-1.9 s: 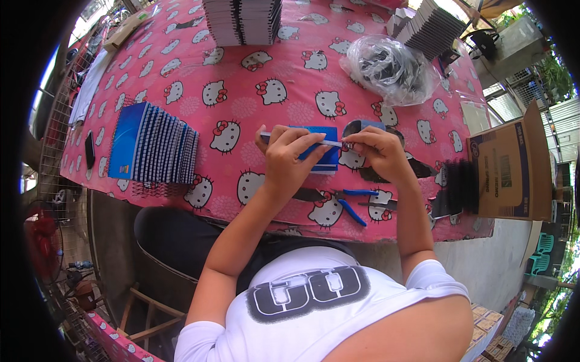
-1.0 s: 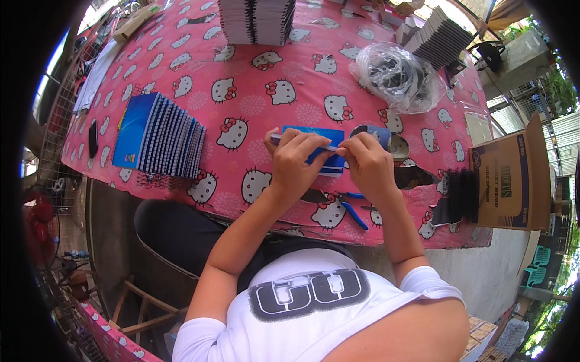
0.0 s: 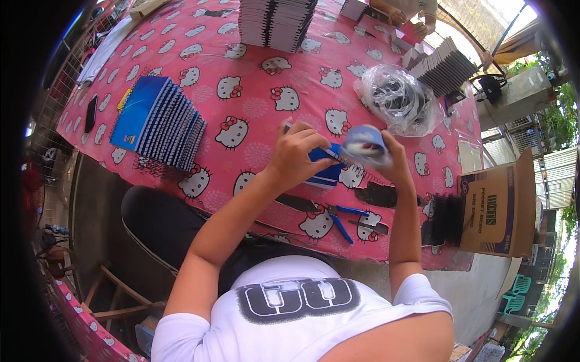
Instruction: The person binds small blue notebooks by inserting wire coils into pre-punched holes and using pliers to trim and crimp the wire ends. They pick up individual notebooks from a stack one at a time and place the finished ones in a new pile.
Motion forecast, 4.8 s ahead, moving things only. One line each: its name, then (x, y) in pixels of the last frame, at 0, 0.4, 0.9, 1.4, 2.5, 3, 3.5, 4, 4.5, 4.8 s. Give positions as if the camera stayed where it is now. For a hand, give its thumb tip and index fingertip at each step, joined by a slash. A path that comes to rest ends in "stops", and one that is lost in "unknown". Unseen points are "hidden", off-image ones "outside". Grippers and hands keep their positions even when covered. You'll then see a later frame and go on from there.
blue slide sandal: (365, 148) (365, 140) (333, 119) (377, 159) stops
blue-handled pliers: (341, 217) (341, 217) (341, 217) (339, 217) (321, 208) (346, 217) stops
small blue notebook: (324, 152) (314, 149) (315, 152) (310, 133) (313, 154) (200, 146) (154, 100) (142, 109) stops
black wire coil: (337, 157) (329, 151) (325, 147) (327, 133) (324, 161) hidden hidden hidden hidden hidden
left hand: (332, 161)/(328, 143) (313, 143)/(311, 123) (295, 140)/(296, 120) (317, 164)/(308, 156) (309, 176)/(309, 171) (174, 155)/(141, 138) (105, 117)/(128, 107) (195, 136)/(171, 103) (252, 133)/(245, 118) (259, 134)/(252, 120)
right hand: (374, 155)/(375, 139) (358, 145)/(362, 133) (352, 134)/(357, 119) (338, 221)/(350, 198) (326, 209)/(321, 201) (229, 141)/(219, 106) (165, 78)/(180, 60) (293, 178)/(281, 163) (295, 165)/(285, 158) (298, 165)/(283, 157)

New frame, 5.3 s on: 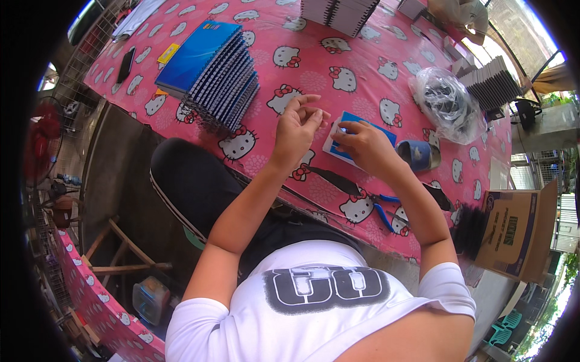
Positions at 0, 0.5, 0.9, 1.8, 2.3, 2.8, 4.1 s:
blue slide sandal: (418, 155) (418, 155) (418, 155) (418, 155) (418, 155) (418, 155) (415, 141)
small blue notebook: (366, 138) (381, 133) (396, 139) (429, 150) (417, 147) (413, 144) (409, 139)
black wire coil: hidden hidden hidden hidden (405, 157) (398, 153) (391, 142)
left hand: (320, 111)/(316, 97) (355, 120)/(353, 103) (347, 128)/(358, 112) (377, 144)/(377, 136) (381, 148)/(378, 137) (375, 144)/(375, 133) (382, 144)/(380, 130)
right hand: (342, 146)/(333, 137) (375, 146)/(382, 126) (379, 138)/(396, 129) (451, 201)/(454, 197) (396, 157)/(399, 146) (394, 156)/(399, 145) (426, 161)/(433, 140)

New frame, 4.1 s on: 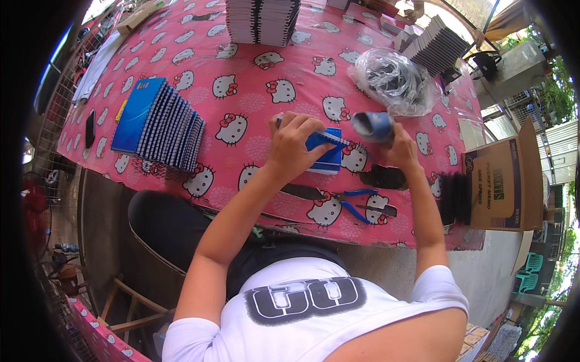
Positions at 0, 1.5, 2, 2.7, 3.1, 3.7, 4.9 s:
blue-handled pliers: (351, 201) (351, 201) (344, 191) (335, 181) (328, 182) (358, 201) (358, 201)
small blue notebook: (319, 138) (316, 129) (311, 138) (313, 137) (315, 125) (143, 107) (136, 111)
small blue notebook: (328, 159) (328, 159) (328, 159) (328, 159) (328, 159) (314, 144) (323, 145)
black wire coil: (337, 139) (321, 121) (324, 141) (326, 140) (319, 123) hidden hidden
left hand: (329, 143)/(323, 130) (300, 127)/(292, 114) (319, 161)/(312, 157) (316, 159)/(313, 152) (299, 142)/(290, 141) (110, 123)/(108, 121) (320, 148)/(319, 141)
right hand: (389, 144)/(390, 121) (378, 158)/(391, 135) (340, 203)/(348, 178) (326, 195)/(336, 172) (335, 190)/(330, 176) (338, 138)/(343, 137) (433, 184)/(456, 193)

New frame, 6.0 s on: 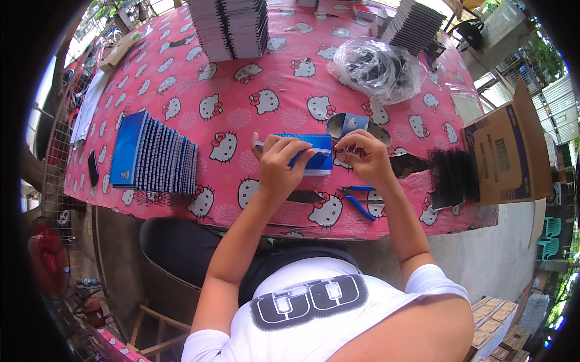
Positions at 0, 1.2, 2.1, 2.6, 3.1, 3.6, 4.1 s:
blue slide sandal: (357, 128) (357, 128) (349, 113) (339, 108) (366, 139) stops
small blue notebook: (301, 150) (304, 151) (309, 144) (298, 144) (299, 148) (290, 141) (249, 166)
black wire coil: (348, 151) (329, 149) (318, 141) (311, 135) (303, 135) (289, 134) hidden
left hand: (313, 150)/(308, 147) (307, 154)/(306, 152) (317, 146)/(308, 127) (283, 142)/(280, 124) (289, 142)/(285, 125) (282, 141)/(280, 127) (236, 163)/(227, 153)
right hand: (341, 154)/(339, 146) (337, 142)/(340, 138) (356, 132)/(351, 115) (361, 120)/(360, 105) (326, 150)/(320, 127) (284, 143)/(282, 118) (241, 156)/(236, 147)

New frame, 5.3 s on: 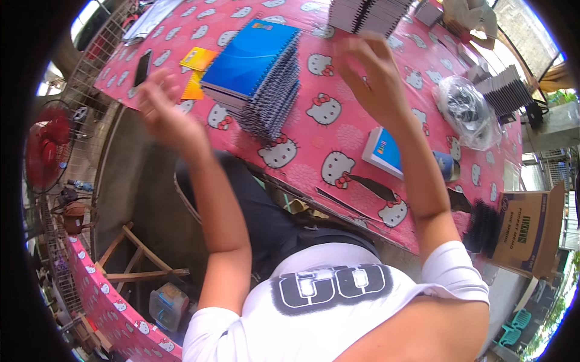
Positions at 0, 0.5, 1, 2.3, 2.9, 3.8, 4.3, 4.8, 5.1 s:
blue slide sandal: (446, 167) (446, 167) (446, 167) (446, 167) (446, 167) (446, 167) (446, 167) (435, 167) (479, 165)
small blue notebook: (387, 151) (387, 151) (405, 146) (403, 154) (399, 157) (401, 155) (402, 157) (407, 155) (407, 155)
black wire coil: hidden hidden hidden (475, 214) (436, 177) (430, 168) (427, 168) (428, 165) (422, 159)
left hand: (141, 89)/(164, 71) (366, 117)/(368, 105) (377, 126)/(372, 123) (410, 159)/(413, 153) (414, 167)/(412, 157) (410, 162)/(411, 154) (410, 163)/(411, 157) (418, 161)/(418, 150) (416, 162)/(414, 149)
right hand: (340, 75)/(339, 59) (380, 164)/(371, 150) (405, 147)/(401, 131) (469, 211)/(473, 209) (428, 178)/(434, 168) (427, 168)/(430, 162) (423, 166)/(426, 163) (450, 182)/(450, 166) (459, 165)/(466, 152)

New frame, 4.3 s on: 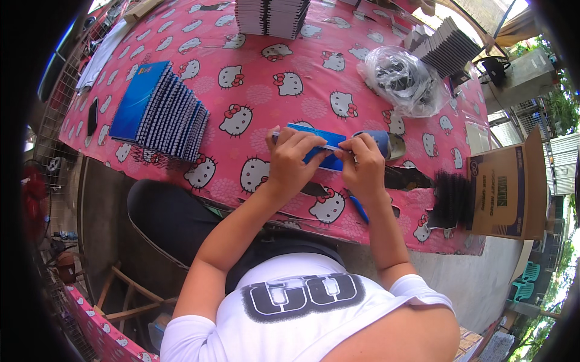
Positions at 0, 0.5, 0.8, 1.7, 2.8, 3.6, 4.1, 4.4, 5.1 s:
blue slide sandal: (384, 145) (372, 146) (418, 131) (355, 106) (383, 146) stops
blue-handled pliers: (357, 205) (357, 205) (357, 205) (357, 205) (319, 161) (342, 192) (342, 200) stops
small blue notebook: (319, 147) (325, 142) (326, 143) (315, 139) (307, 119) (140, 95) stops
small blue notebook: (331, 161) (331, 161) (331, 161) (331, 161) (331, 161) (331, 161) (331, 161) (331, 161) (316, 133)
black wire coil: (345, 151) (346, 147) (338, 143) (320, 135) (314, 116) hidden hidden hidden hidden
left hand: (324, 151)/(321, 144) (333, 147)/(328, 134) (332, 148)/(325, 135) (292, 130)/(291, 110) (297, 143)/(295, 137) (107, 110)/(106, 117) (94, 137)/(89, 125) (213, 125)/(219, 106) (291, 131)/(290, 111)
right hand: (340, 150)/(342, 146) (394, 157)/(389, 141) (394, 137)/(400, 120) (345, 121)/(338, 100) (314, 177)/(329, 145) (345, 195)/(353, 176) (295, 159)/(283, 153) (297, 156)/(289, 153) (345, 139)/(356, 119)

